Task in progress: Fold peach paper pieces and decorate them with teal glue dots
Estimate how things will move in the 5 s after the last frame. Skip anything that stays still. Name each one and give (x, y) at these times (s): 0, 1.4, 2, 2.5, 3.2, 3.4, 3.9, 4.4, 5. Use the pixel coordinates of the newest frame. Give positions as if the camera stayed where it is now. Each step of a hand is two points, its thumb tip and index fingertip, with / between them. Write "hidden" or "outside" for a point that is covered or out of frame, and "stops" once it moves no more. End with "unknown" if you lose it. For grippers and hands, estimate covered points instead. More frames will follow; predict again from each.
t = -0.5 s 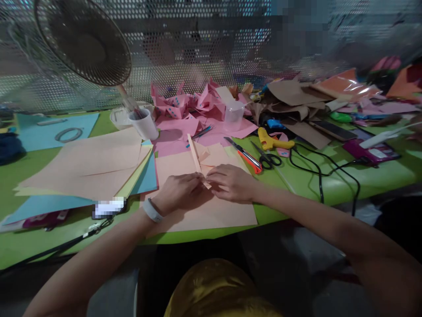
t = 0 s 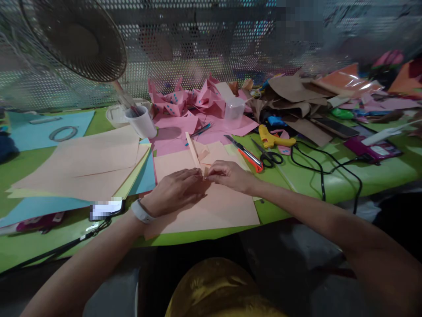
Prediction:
left hand: (203, 195)/(206, 176) (197, 186)/(204, 169) (198, 187)/(201, 170) (197, 185)/(202, 171) (202, 186)/(206, 174) (202, 186)/(206, 169) stops
right hand: (207, 178)/(207, 180) (204, 170)/(207, 173) (203, 170)/(207, 173) (203, 169)/(207, 173) (212, 158)/(211, 160) (211, 171)/(211, 172) (207, 175)/(209, 174) (206, 174)/(210, 174) (214, 172)/(213, 174)

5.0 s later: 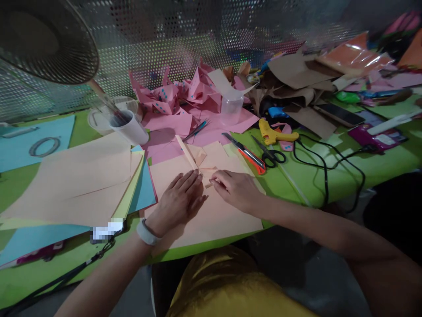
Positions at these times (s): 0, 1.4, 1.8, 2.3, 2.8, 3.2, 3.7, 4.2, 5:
left hand: (204, 197)/(205, 177) (202, 195)/(205, 175) (202, 195)/(207, 178) (204, 195)/(206, 179) (204, 196)/(206, 187) (204, 196)/(205, 187) (205, 196)/(206, 183) (205, 197)/(206, 181) (203, 197)/(206, 186)
right hand: (215, 180)/(214, 181) (210, 190)/(205, 180) (210, 191)/(205, 182) (211, 190)/(206, 183) (208, 166)/(215, 167) (199, 163)/(206, 167) (192, 140)/(198, 145) (200, 168)/(210, 168) (190, 142)/(203, 149)

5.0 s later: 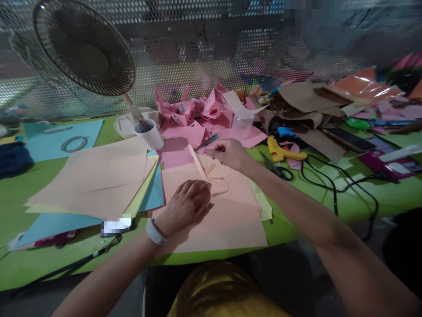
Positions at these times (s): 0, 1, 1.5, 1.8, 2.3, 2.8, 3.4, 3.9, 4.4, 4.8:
left hand: (210, 205)/(214, 195) (206, 207)/(211, 191) (205, 213)/(210, 197) (206, 214)/(212, 196) (210, 216)/(216, 196) (208, 221)/(214, 200) (217, 222)/(227, 190) (215, 227)/(227, 193) (218, 231)/(228, 195) (219, 230)/(227, 193)
right hand: (203, 152)/(214, 159) (208, 180)/(215, 181) (208, 181)/(215, 181) (209, 181)/(214, 181) (209, 181)/(214, 181) (209, 181)/(215, 181) (211, 180)/(215, 181) (210, 180)/(216, 181) (210, 181)/(215, 181) (213, 174)/(218, 182)

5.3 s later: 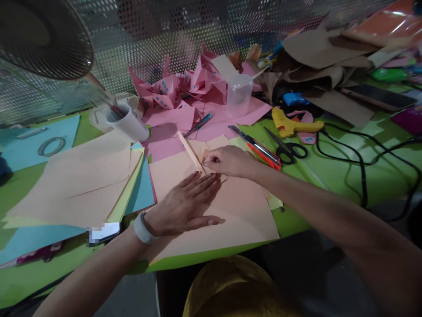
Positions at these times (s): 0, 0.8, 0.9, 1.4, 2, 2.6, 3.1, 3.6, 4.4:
folded peach paper piece: (202, 167) (201, 163) (200, 164) (188, 163) (180, 152) (172, 154) (168, 155) stops
left hand: (217, 226)/(226, 183) (200, 198)/(205, 171) (185, 182)/(192, 170) (185, 163)/(190, 175) (184, 173)/(186, 167) (185, 169)/(186, 175) (180, 166)/(184, 171) (186, 168)/(190, 170) (176, 164)/(178, 169)
right hand: (207, 163)/(213, 169) (201, 160)/(213, 165) (201, 182)/(211, 176) (195, 187)/(195, 188) (193, 174)/(197, 174) (196, 157)/(204, 146) (186, 176)/(196, 176) (197, 150)/(205, 174) (191, 180)/(201, 182)

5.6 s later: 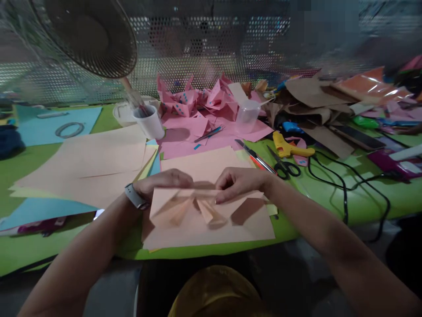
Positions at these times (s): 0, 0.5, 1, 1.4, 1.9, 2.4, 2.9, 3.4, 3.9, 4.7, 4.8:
folded peach paper piece: (196, 204) (190, 171) (188, 170) (184, 164) (181, 162) (185, 161) (181, 164) stops
left hand: (193, 178)/(192, 188) (197, 162)/(202, 162) (192, 161)/(198, 164) (192, 161)/(199, 161) (195, 164)/(200, 159) (199, 171)/(202, 162) (199, 168)/(203, 170) (198, 168)/(201, 173) (197, 167)/(200, 168) stops
right hand: (215, 205)/(230, 204) (197, 179)/(211, 193) (204, 190)/(193, 186) (204, 185)/(194, 182) (200, 173)/(205, 179) (201, 169)/(211, 173) (198, 174)/(210, 177) (198, 175)/(210, 178) (199, 172)/(212, 174) (196, 178)/(206, 184) (196, 178)/(206, 184)

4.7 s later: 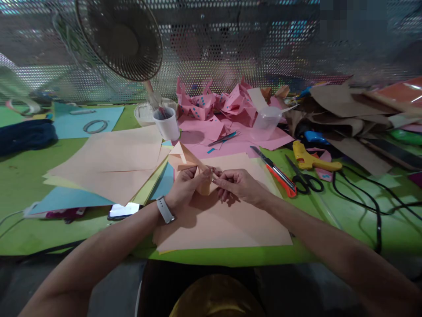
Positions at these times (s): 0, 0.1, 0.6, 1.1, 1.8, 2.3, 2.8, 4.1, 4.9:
folded peach paper piece: (195, 166) (195, 165) (195, 165) (202, 164) (200, 161) (201, 160) (220, 150) (219, 154) (208, 162)
left hand: (213, 170)/(216, 172) (213, 170)/(216, 171) (212, 170)/(215, 171) (221, 182)/(213, 170) (222, 184)/(216, 164) (221, 184)/(212, 164) (217, 178)/(211, 162) (219, 179)/(214, 173) (210, 158)/(208, 167)
right hand: (211, 183)/(219, 190) (211, 182)/(219, 189) (212, 179)/(219, 190) (217, 174)/(226, 186) (218, 173)/(229, 186) (217, 175)/(224, 188) (233, 157)/(234, 171) (243, 149)/(241, 153) (225, 165)/(220, 164)

